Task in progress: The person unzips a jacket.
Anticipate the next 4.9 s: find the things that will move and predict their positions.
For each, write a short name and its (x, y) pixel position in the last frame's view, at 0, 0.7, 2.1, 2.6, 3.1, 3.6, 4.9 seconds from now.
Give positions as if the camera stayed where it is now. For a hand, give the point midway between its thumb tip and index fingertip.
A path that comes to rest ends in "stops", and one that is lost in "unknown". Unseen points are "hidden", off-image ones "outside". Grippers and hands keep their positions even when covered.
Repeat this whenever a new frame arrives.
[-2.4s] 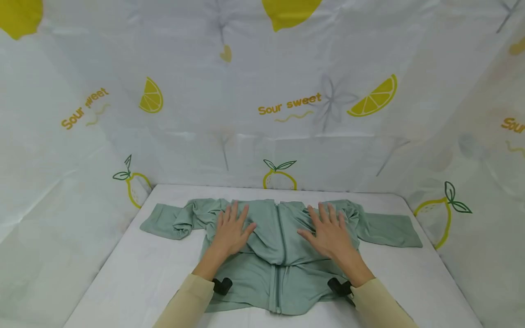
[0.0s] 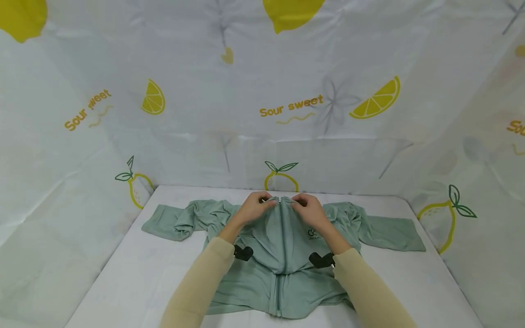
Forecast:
left hand: (282, 204) (283, 203) (273, 197) (276, 210) (281, 210) (271, 206) (263, 218)
right hand: (298, 203) (288, 207) (288, 228) (289, 223) (288, 228) (288, 243) (292, 248)

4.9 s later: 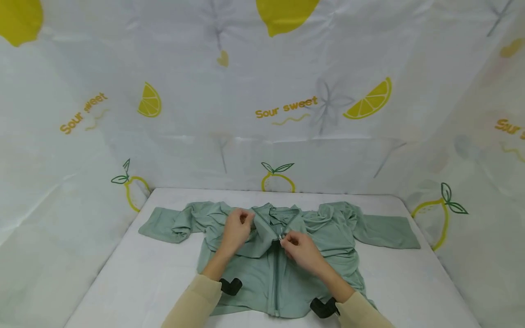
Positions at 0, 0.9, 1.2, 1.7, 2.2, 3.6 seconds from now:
left hand: (260, 218) (263, 219) (252, 215) (266, 230) (282, 234) (277, 250)
right hand: (289, 247) (290, 247) (291, 250) (290, 247) (288, 246) (289, 259)

